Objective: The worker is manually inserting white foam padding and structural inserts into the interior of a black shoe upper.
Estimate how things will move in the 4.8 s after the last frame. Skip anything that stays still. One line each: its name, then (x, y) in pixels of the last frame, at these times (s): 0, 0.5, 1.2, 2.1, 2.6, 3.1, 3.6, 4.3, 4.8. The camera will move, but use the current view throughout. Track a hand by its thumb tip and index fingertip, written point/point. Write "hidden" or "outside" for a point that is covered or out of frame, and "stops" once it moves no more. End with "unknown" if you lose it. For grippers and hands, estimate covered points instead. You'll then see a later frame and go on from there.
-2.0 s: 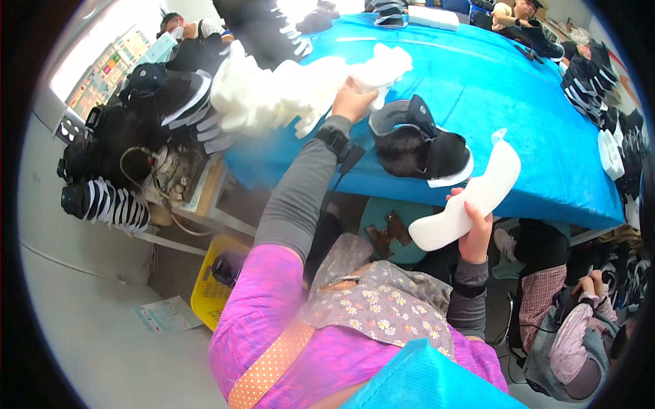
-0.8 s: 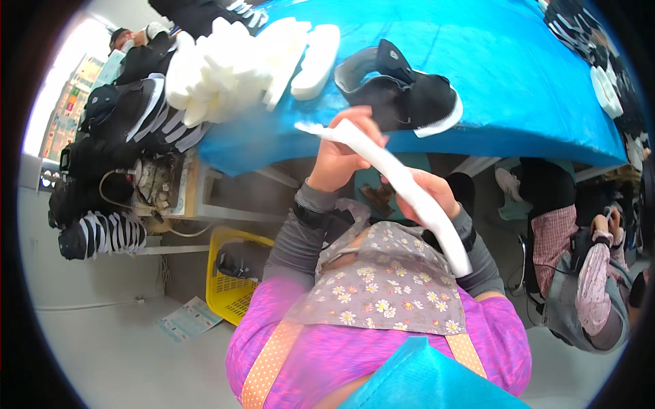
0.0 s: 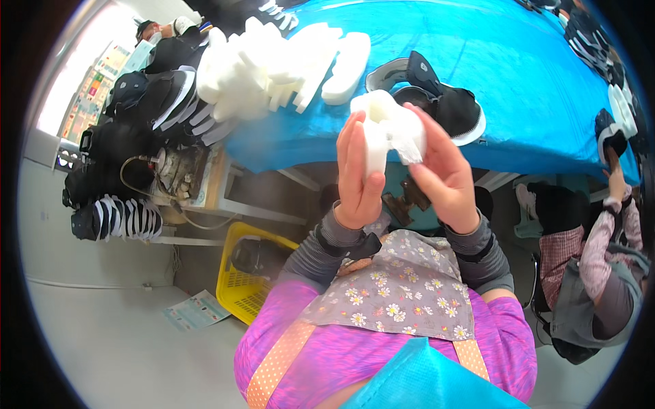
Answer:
white foam collar pad: (385, 121) (378, 135) (390, 139) (398, 140) (398, 143) (431, 150) (393, 123) (355, 139) (414, 108)
black shoe upper: (435, 100) (435, 100) (435, 100) (435, 100) (435, 100) (426, 97) (413, 156) (439, 129) (432, 116)
thin white foam scrap: (407, 150) (408, 160) (429, 139) (425, 124) (446, 134) (496, 143) (461, 102) (411, 116) (467, 135)
left hand: (381, 178)/(358, 124) (380, 187)/(343, 130) (390, 181)/(362, 131) (397, 171)/(376, 121) (401, 175)/(378, 133) (377, 77)/(359, 71) (372, 124)/(367, 103) (389, 143)/(388, 128) (385, 93)/(382, 81)
right hand: (415, 163)/(414, 112) (390, 176)/(397, 120) (410, 165)/(403, 121) (417, 161)/(414, 126) (407, 169)/(409, 134) (456, 160)/(458, 133) (427, 131)/(423, 113) (381, 151)/(381, 130) (428, 132)/(437, 105)

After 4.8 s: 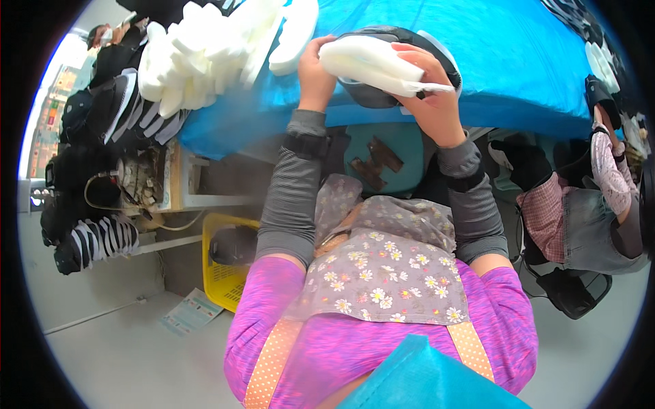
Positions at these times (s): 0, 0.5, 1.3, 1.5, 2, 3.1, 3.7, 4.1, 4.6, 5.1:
white foam collar pad: (370, 63) (375, 51) (362, 75) (397, 62) (397, 62) (404, 63) (400, 70) (396, 71) (389, 70) (378, 72)
black shoe upper: (394, 72) (435, 65) (435, 65) (435, 65) (435, 65) (388, 80) (395, 75) (396, 74) (397, 71) (407, 71)
thin white foam scrap: (436, 88) (397, 103) (337, 80) (244, 66) (236, 86) hidden hidden hidden hidden hidden
left hand: (338, 53)/(334, 41) (394, 100)/(391, 86) (335, 76)/(329, 74) (240, 69)/(244, 73) (196, 112)/(191, 104) (356, 57)/(335, 44) (373, 79)/(353, 55) (378, 84)/(355, 55) (381, 90)/(354, 57) (367, 63)/(348, 50)
right hand: (389, 89)/(397, 57) (385, 83)/(394, 56) (385, 93)/(389, 78) (409, 85)/(421, 74) (408, 86)/(427, 65) (425, 81)/(439, 56) (423, 85)/(425, 61) (419, 84)/(418, 60) (412, 84)/(410, 60) (403, 82)/(398, 59)

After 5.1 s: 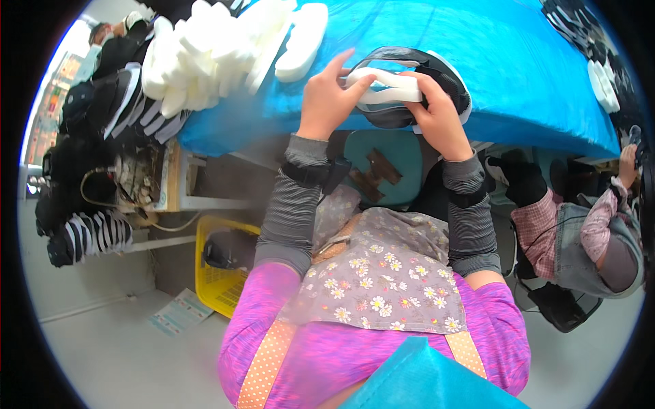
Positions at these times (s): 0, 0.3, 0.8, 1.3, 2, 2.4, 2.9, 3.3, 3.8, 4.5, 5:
white foam collar pad: (383, 87) (376, 86) (368, 86) (366, 85) (378, 82) (384, 82) (385, 71) (377, 61) (375, 62) (379, 61) (381, 61)
black shoe upper: (411, 87) (411, 87) (417, 86) (416, 88) (423, 92) (421, 92) (411, 97) (405, 96) (405, 99) (412, 99) (414, 99)
left hand: (373, 78)/(353, 62) (360, 77)/(351, 68) (359, 77)/(350, 65) (355, 73)/(354, 41) (372, 73)/(387, 47) (374, 71)/(394, 58) (383, 57)/(389, 45) (357, 92)/(363, 70) (355, 91)/(366, 73) (363, 81)/(366, 72) (395, 97)/(388, 79)
right hand: (408, 98)/(404, 75) (403, 96)/(397, 73) (396, 97)/(392, 75) (392, 95)/(388, 76) (386, 88)/(389, 81) (388, 89)/(390, 84) (395, 84)/(394, 82) (392, 71)/(390, 66) (402, 84)/(393, 78) (406, 87)/(396, 85) (409, 92)/(395, 85)

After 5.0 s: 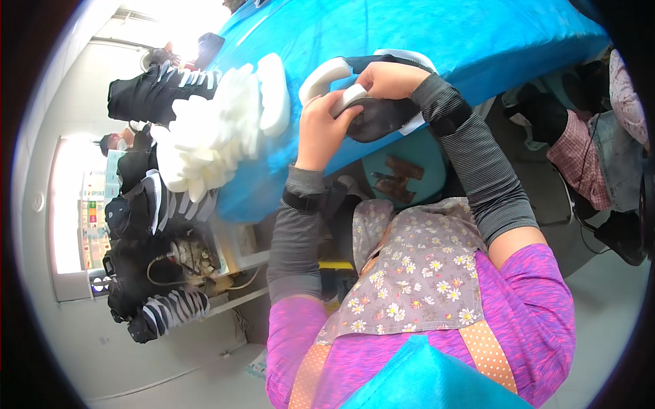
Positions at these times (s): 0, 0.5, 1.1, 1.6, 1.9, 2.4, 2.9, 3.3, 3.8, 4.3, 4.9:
white foam collar pad: (332, 85) (332, 81) (325, 93) (297, 152) (309, 162) (310, 151) (263, 111) (293, 134) (329, 162) (379, 214) hidden
black shoe upper: (381, 100) (384, 101) (384, 98) (314, 90) (367, 117) (382, 128) (325, 108) (346, 136) (339, 115) (372, 161) (378, 137)
left hand: (358, 110)/(345, 97) (360, 107)/(350, 97) (366, 124)/(358, 92) (341, 161)/(331, 139) (335, 182)/(345, 164) (331, 184)/(321, 140) (363, 137)/(326, 120) (267, 149)/(276, 151) (235, 189)/(260, 164) (310, 162)/(332, 165) (316, 174)/(307, 155)
right hand: (372, 96)/(359, 96) (368, 75)/(360, 68) (437, 43)/(429, 36) (385, 59)/(375, 58) (400, 70)/(390, 67) (429, 92)/(414, 84) (385, 127)/(384, 129) (415, 119)/(410, 129) (490, 113)/(482, 106) (482, 113)/(480, 106) (527, 77)/(510, 60)

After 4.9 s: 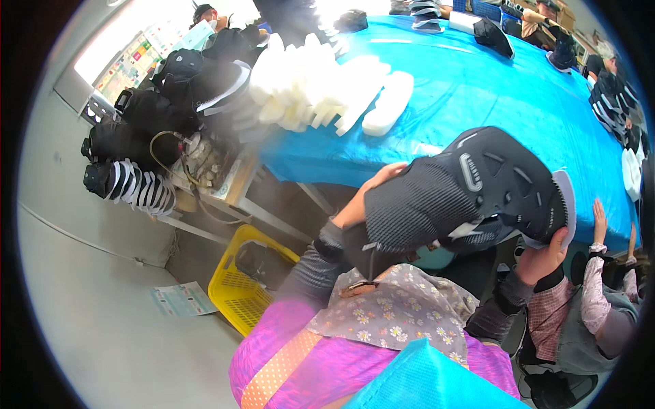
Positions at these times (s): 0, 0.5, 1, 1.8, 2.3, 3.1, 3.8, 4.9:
white foam collar pad: hidden hidden hidden (471, 166) (422, 256) hidden hidden hidden
black shoe upper: (461, 198) (462, 211) (467, 193) (494, 194) (436, 238) (437, 233) (420, 220) (423, 229)
left hand: (401, 187)/(404, 169) (392, 205)/(389, 209) (394, 214)/(413, 218) (415, 244)/(436, 211) (405, 268)/(407, 262) (415, 260)/(416, 258) (404, 232)/(416, 215) (425, 212)/(421, 210)
right hand: (565, 230)/(561, 215) (556, 230)/(550, 219) (567, 228)/(563, 217) (541, 224)/(532, 213) (466, 250)/(467, 246) (439, 261)/(442, 251) (433, 236)/(433, 219) (429, 211)/(433, 218)

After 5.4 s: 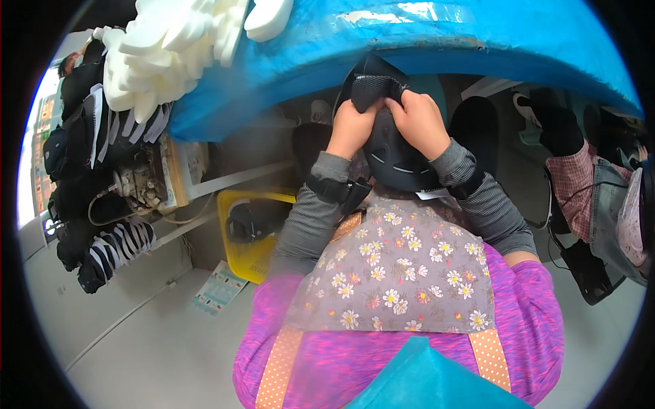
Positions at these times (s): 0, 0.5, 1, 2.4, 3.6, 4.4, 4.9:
left hand: (382, 102)/(379, 99) (378, 105)/(380, 98) (375, 106)/(376, 99) (386, 102)/(381, 99) (379, 105)/(381, 99) (384, 104)/(379, 100) (368, 103)/(364, 98)
right hand: (388, 103)/(400, 110) (386, 105)/(399, 111) (385, 107)/(392, 111) (392, 102)/(399, 109) (385, 102)/(393, 106) (392, 103)/(388, 98) (446, 102)/(452, 82)

